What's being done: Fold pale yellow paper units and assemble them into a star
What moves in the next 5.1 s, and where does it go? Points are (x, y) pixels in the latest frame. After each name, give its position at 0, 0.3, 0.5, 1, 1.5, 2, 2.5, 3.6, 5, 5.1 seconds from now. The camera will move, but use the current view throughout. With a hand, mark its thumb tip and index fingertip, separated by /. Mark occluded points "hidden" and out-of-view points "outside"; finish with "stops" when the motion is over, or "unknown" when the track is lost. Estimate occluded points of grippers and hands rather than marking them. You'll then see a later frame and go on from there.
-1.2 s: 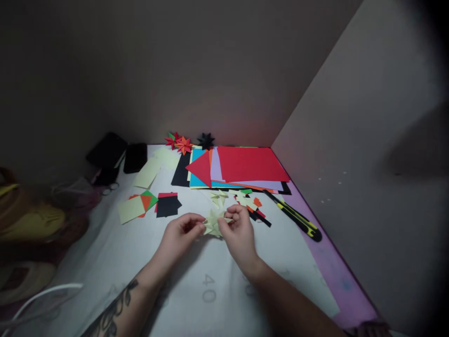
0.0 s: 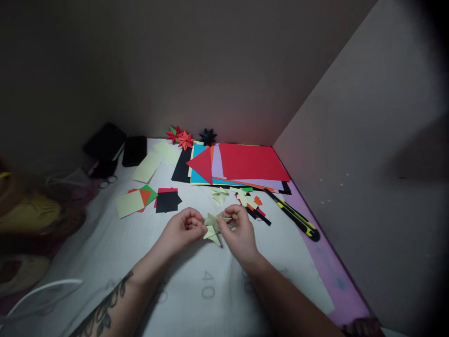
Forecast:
left hand: (208, 229)/(202, 222) (209, 225)/(201, 220) (209, 224)/(201, 220) (208, 224)/(201, 221) (206, 222)/(200, 220) (203, 220)/(198, 219) (205, 221)/(202, 222) (205, 221)/(201, 221) (212, 224)/(207, 218) (211, 224)/(206, 216)

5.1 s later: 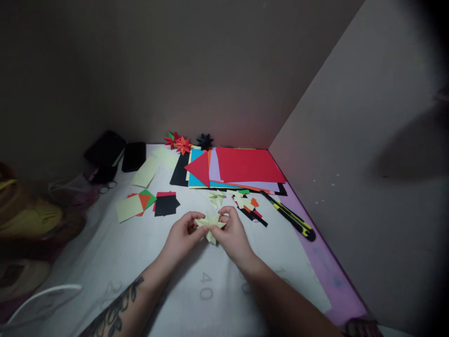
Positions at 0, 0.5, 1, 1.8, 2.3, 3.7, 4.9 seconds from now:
left hand: (209, 226)/(204, 218) (208, 226)/(202, 219) (204, 227)/(205, 222) (194, 224)/(199, 227) (195, 226)/(200, 232) (206, 225)/(204, 226) (203, 223)/(201, 229)

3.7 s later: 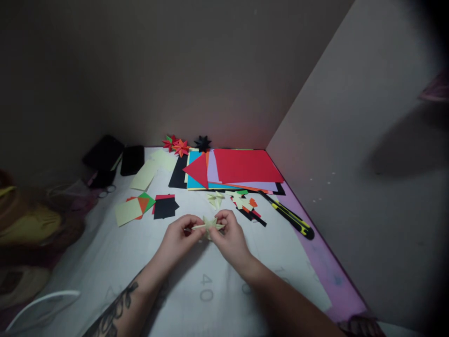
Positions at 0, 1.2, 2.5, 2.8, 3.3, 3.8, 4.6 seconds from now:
left hand: (205, 227)/(203, 228) (202, 226)/(200, 231) (204, 226)/(199, 232) (204, 228)/(197, 230) (206, 226)/(194, 217) stops

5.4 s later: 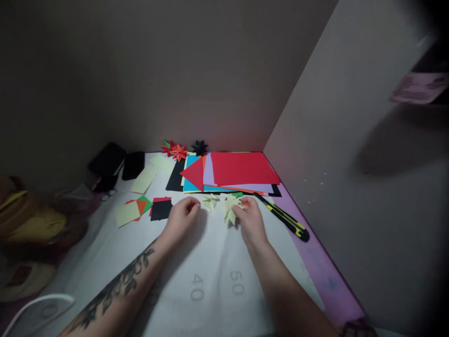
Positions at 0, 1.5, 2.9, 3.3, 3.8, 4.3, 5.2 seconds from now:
pale yellow origami star: (232, 209) (205, 229) (198, 234) stops
folded pale yellow paper unit: (209, 201) (197, 234) (192, 236) hidden hidden hidden hidden
left hand: (198, 205)/(199, 207) (190, 230)/(190, 228) (189, 226)/(187, 224) (193, 229)/(190, 224) (192, 229)/(188, 225) (192, 231)/(193, 228) (187, 231)/(192, 231)
right hand: (234, 206)/(244, 201) (208, 227)/(213, 218) (200, 232)/(207, 223) (200, 233)/(207, 222) stops

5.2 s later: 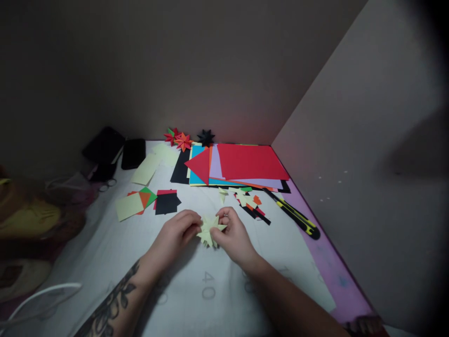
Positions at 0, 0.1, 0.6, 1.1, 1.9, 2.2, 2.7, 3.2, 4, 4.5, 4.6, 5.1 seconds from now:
left hand: (197, 226)/(202, 227) (196, 226)/(202, 228) (195, 228)/(201, 234) (196, 226)/(197, 231) (203, 226)/(204, 225) (200, 224)/(200, 227) (198, 225)/(198, 229) (201, 226)/(202, 228) (200, 222)/(199, 225) (204, 224)/(197, 224) stops

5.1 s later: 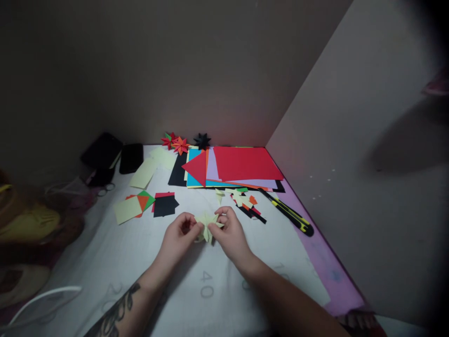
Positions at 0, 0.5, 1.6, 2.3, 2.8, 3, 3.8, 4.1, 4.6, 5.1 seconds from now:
pale yellow origami star: (207, 227) (207, 227) (205, 225) (207, 232) (207, 234) (208, 235) (210, 239) (202, 228) (205, 227) (209, 227)
left hand: (203, 223)/(197, 225) (204, 222)/(196, 232) (203, 224)/(194, 217) (207, 232)/(198, 224) (208, 236)/(201, 227) (208, 237)/(202, 228) (207, 241)/(203, 228) (204, 227)/(192, 217) (204, 226)/(194, 214) (204, 227)/(197, 216)

